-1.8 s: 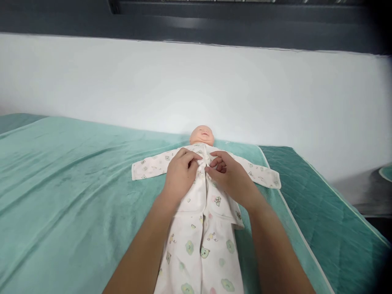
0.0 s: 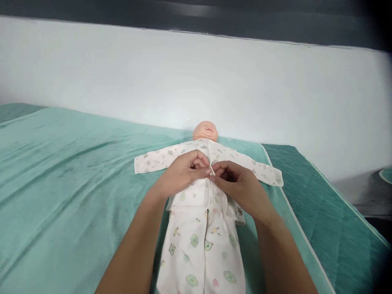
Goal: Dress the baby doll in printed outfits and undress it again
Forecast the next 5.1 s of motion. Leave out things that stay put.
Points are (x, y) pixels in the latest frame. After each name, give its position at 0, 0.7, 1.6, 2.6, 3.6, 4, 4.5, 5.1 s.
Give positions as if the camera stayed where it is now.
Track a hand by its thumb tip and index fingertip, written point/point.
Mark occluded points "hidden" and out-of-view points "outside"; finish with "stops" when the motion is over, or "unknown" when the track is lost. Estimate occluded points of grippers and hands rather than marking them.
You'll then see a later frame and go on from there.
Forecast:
white printed baby jacket: (207, 183) (204, 185) (206, 183) (207, 182) (207, 176) (209, 175) (209, 173) (206, 173)
left hand: (212, 170)/(209, 169) (208, 173)/(209, 169) (211, 171)/(202, 183) (211, 149)/(216, 142) (210, 148)/(212, 139) (212, 148)/(215, 143) (200, 145)/(204, 139) (139, 160)/(135, 153)
right hand: (213, 175)/(212, 172) (208, 182)/(209, 173) (216, 170)/(213, 170) (215, 165)/(216, 151) (214, 148)/(206, 145) (215, 146)/(208, 144) (230, 150)/(226, 144) (267, 188)/(274, 179)

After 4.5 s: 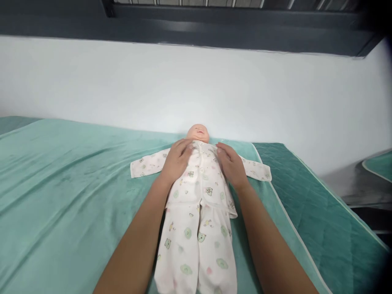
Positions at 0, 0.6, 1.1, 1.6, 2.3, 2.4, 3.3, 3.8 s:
white printed baby jacket: (201, 173) (199, 173) (198, 174) (200, 174) (199, 175) (199, 176) (198, 186) (198, 186)
left hand: (191, 147)/(195, 142) (134, 166)/(131, 159) (136, 170)/(136, 155) (132, 165)/(129, 157) (127, 167)/(126, 160) (125, 167)/(125, 160) (166, 293)/(170, 283) outside
right hand: (219, 150)/(216, 146) (257, 185)/(263, 176) (259, 182)/(262, 175) (263, 182)/(270, 172) (264, 184)/(269, 173) (264, 189)/(266, 178) outside outside

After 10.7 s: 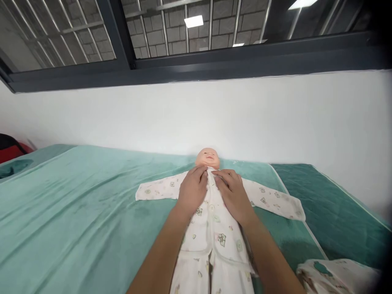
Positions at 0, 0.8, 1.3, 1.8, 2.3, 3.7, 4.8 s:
left hand: (206, 172)/(211, 168) (206, 173)/(214, 168) (206, 173)/(215, 169) (205, 177)/(217, 173) (206, 180)/(212, 179) (211, 186)/(214, 185) (211, 189)/(218, 186)
right hand: (218, 178)/(212, 174) (219, 179)/(209, 173) (219, 179)/(213, 173) (219, 178)/(215, 167) (224, 187)/(217, 183) (220, 198)/(213, 188) (221, 199)/(219, 186)

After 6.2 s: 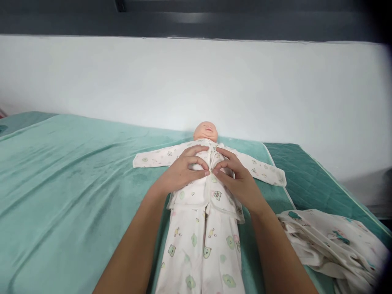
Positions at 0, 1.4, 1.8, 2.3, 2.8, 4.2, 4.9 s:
white printed baby jacket: (207, 178) (207, 178) (184, 171) (171, 175) (170, 185) (168, 177) (172, 181)
left hand: (211, 172)/(211, 174) (212, 171)/(209, 171) (185, 147)/(183, 149) (165, 151)/(167, 147) (176, 150)/(183, 145) (161, 154)/(170, 148) (169, 156)/(171, 143)
right hand: (215, 170)/(215, 172) (215, 166)/(215, 172) (232, 157)/(234, 156) (252, 160)/(254, 152) (238, 152)/(233, 150) (181, 151)/(180, 149) (180, 150)/(176, 146)

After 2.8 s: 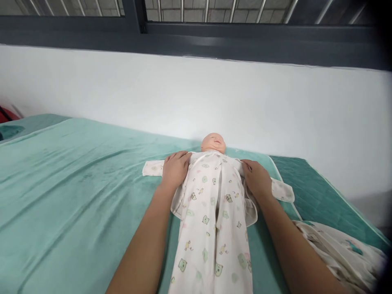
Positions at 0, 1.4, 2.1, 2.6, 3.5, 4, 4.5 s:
white printed baby jacket: (179, 194) (178, 186) (182, 190) (178, 189) (247, 197) (247, 194) (245, 192)
baby doll: (213, 144) (222, 144) (222, 145) (211, 144) (211, 143) (207, 141) (203, 139)
left hand: (186, 159)/(193, 154) (172, 162)/(180, 157) (179, 164)/(181, 152) (172, 163)/(176, 153) (249, 171)/(248, 169) (245, 171)/(244, 167) (243, 167)/(243, 159)
right hand: (247, 164)/(242, 162) (192, 161)/(190, 159) (190, 160)/(186, 155) (233, 159)/(232, 152) (253, 168)/(248, 167) (257, 167)/(250, 170) (263, 166)/(256, 167)

